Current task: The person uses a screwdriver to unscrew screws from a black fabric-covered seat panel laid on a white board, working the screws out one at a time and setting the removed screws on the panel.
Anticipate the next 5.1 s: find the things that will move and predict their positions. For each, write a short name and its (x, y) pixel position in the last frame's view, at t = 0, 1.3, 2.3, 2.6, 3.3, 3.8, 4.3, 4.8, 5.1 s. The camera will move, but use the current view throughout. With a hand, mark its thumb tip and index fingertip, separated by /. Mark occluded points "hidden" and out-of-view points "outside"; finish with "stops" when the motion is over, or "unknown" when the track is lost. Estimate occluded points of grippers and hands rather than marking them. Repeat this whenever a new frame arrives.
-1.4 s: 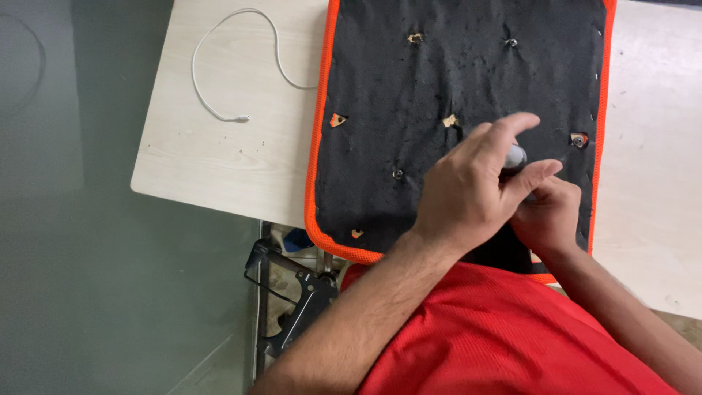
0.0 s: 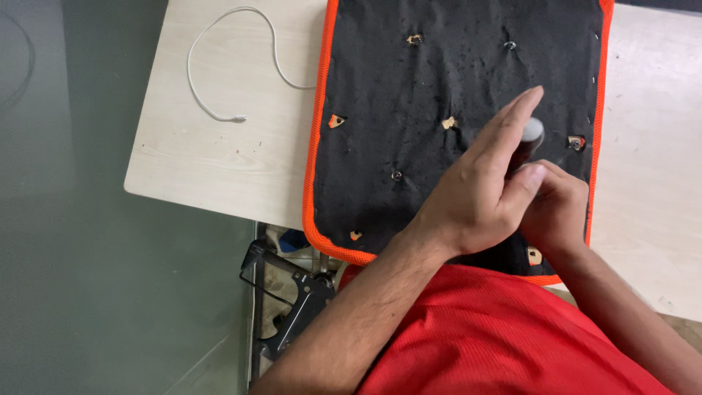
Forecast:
red and black screwdriver with grey cap: (524, 148) (513, 167) (521, 177) (566, 166) (543, 164) hidden hidden hidden (542, 168)
left hand: (545, 162)/(528, 104) (546, 179)/(527, 116) (555, 187)/(535, 146) (580, 201)/(579, 150) (563, 179)/(552, 147) (560, 179)/(556, 123) (553, 167)/(556, 108) (561, 167)/(553, 123) (575, 184)/(574, 130)
right hand: (508, 181)/(511, 181) (505, 191)/(508, 186) (507, 188)/(515, 182) (517, 193)/(524, 200) (505, 193)/(509, 187) (533, 186)/(515, 187) (515, 187)/(514, 186) (511, 187)/(518, 190) (511, 195)/(516, 183)

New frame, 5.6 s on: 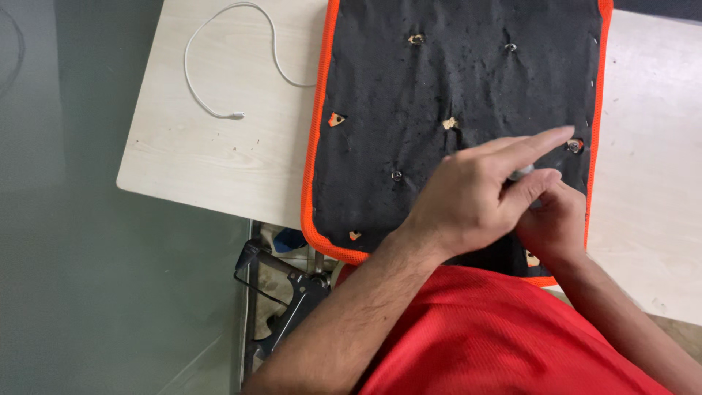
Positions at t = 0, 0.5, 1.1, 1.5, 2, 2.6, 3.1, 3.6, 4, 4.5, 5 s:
red and black screwdriver with grey cap: (522, 176) (528, 172) (502, 153) (483, 153) (475, 155) (457, 155) (469, 152) (469, 149) (479, 148) (498, 160) (494, 150)
left hand: (553, 175)/(553, 131) (560, 164)/(549, 98) (531, 147)/(518, 97) (493, 133)/(471, 89) (474, 135)/(452, 89) (427, 120)/(421, 99) (496, 141)/(477, 104) (494, 144)/(471, 115) (503, 154)/(475, 135) (528, 169)/(504, 137) (515, 156)/(497, 124)
right hand: (505, 188)/(509, 181) (512, 187)/(521, 182) (504, 172)/(509, 171) (488, 180)/(501, 172) (488, 182)/(492, 168) (489, 179)/(485, 169) (492, 179)/(494, 168) (489, 187)/(503, 162) (494, 185)/(495, 173) (499, 180)/(503, 175) (491, 186)/(503, 169)

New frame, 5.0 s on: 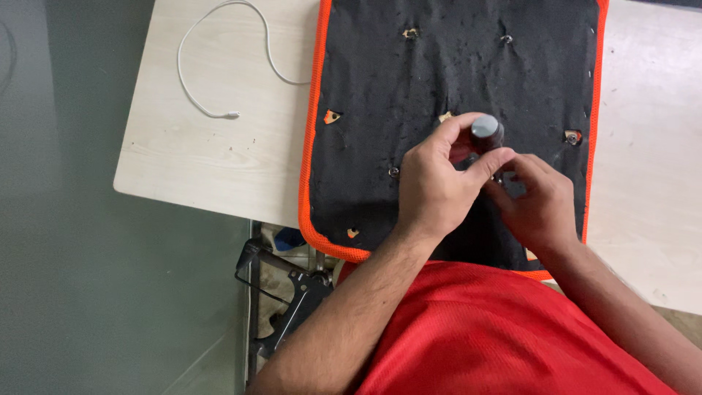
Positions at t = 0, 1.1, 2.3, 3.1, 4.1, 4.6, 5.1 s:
red and black screwdriver with grey cap: (489, 146) (492, 160) (496, 145) (473, 135) (470, 140) (479, 141) (455, 141)
left hand: (510, 150)/(491, 120) (523, 162)/(501, 129) (527, 144)/(507, 109) (483, 107)/(473, 83) (479, 117)/(470, 95) (487, 116)/(478, 95) (465, 119)/(457, 97)
right hand: (488, 181)/(499, 164) (496, 177)/(495, 173) (498, 183)/(498, 159) (497, 186)/(507, 184) (500, 186)/(510, 179) (504, 176)/(506, 165) (495, 175)/(494, 167)

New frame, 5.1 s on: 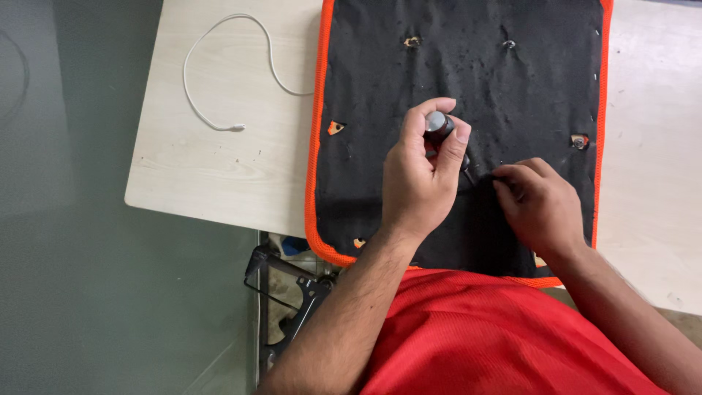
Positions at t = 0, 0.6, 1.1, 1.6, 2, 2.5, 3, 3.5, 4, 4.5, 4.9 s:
red and black screwdriver with grey cap: (455, 151) (412, 169) (373, 167) (361, 150) (370, 167) (374, 177) (377, 178) (376, 177) (375, 178) (375, 180) (379, 100)
small dark metal screw: (490, 178) (458, 174) (426, 119) (418, 27) (415, 29) (413, 29) (417, 36) (412, 36) (412, 37) (411, 44) (410, 34)
left hand: (465, 130)/(456, 107) (418, 130)/(407, 109) (374, 134)/(364, 117) (345, 112)/(346, 102) (356, 122)/(354, 119) (358, 128)/(357, 125) (364, 127)/(364, 128) (364, 129)/(364, 128) (364, 129)/(365, 130) (364, 131)/(364, 130) (366, 56)/(353, 54)
right hand: (497, 183)/(496, 174) (464, 181)/(462, 171) (430, 120)/(434, 109) (430, 15)/(431, 12) (428, 28)/(429, 24) (421, 34)/(421, 24) (422, 35)/(427, 20) (415, 39)/(422, 30) (421, 38)/(422, 28) (417, 39)/(423, 34) (416, 41)/(415, 25)

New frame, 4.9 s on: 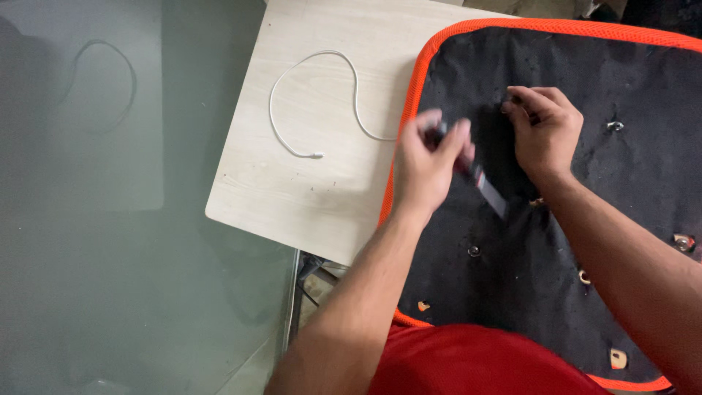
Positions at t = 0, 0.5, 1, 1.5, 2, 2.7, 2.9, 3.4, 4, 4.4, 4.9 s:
red and black screwdriver with grey cap: (468, 168) (511, 45) (510, 51) (533, 59) (533, 53) (568, 40) (567, 49) (557, 28) (545, 15) (561, 19) (552, 25)
left hand: (464, 125)/(446, 117) (547, 44)/(523, 17) (559, 45)/(533, 20) (577, 62)/(556, 22) (585, 63)/(560, 19) (594, 42)/outside (606, 75)/(589, 2) (607, 47)/outside (574, 14)/outside (597, 33)/outside (585, 38)/outside
right hand: (511, 107)/(513, 91) (509, 107)/(510, 87) (513, 105)/(509, 93) (514, 106)/(512, 105) (510, 108)/(510, 107) (514, 101)/(519, 99) (511, 104)/(513, 101) (510, 104)/(519, 97) (515, 99)/(520, 93) (515, 96)/(520, 90) (514, 103)/(512, 92)

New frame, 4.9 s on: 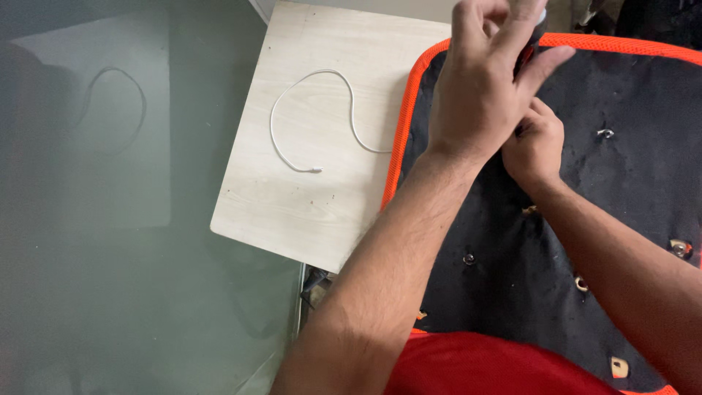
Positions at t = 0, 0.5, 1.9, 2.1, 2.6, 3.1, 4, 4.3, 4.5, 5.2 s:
red and black screwdriver with grey cap: (529, 49) (533, 54) (576, 42) (586, 35) (552, 25) (535, 33) (507, 46) (506, 51) (498, 47) (491, 42)
left hand: (555, 60)/outside (557, 63)/(542, 6) (592, 42)/(580, 7) (588, 35)/(577, 6) (564, 40)/(546, 11) (543, 21)/(526, 25) (542, 28)/(516, 34) (531, 31)/(510, 24) (533, 35)/(506, 15) (510, 29)/(498, 8)
right hand: (501, 120)/(499, 110) (498, 117)/(497, 109) (496, 115)/(508, 100) (499, 119)/(509, 103) (500, 110)/(506, 93) (505, 108)/(505, 104) (498, 115)/(504, 111) (502, 110)/(507, 101) (497, 111)/(502, 111) (501, 113)/(506, 110)

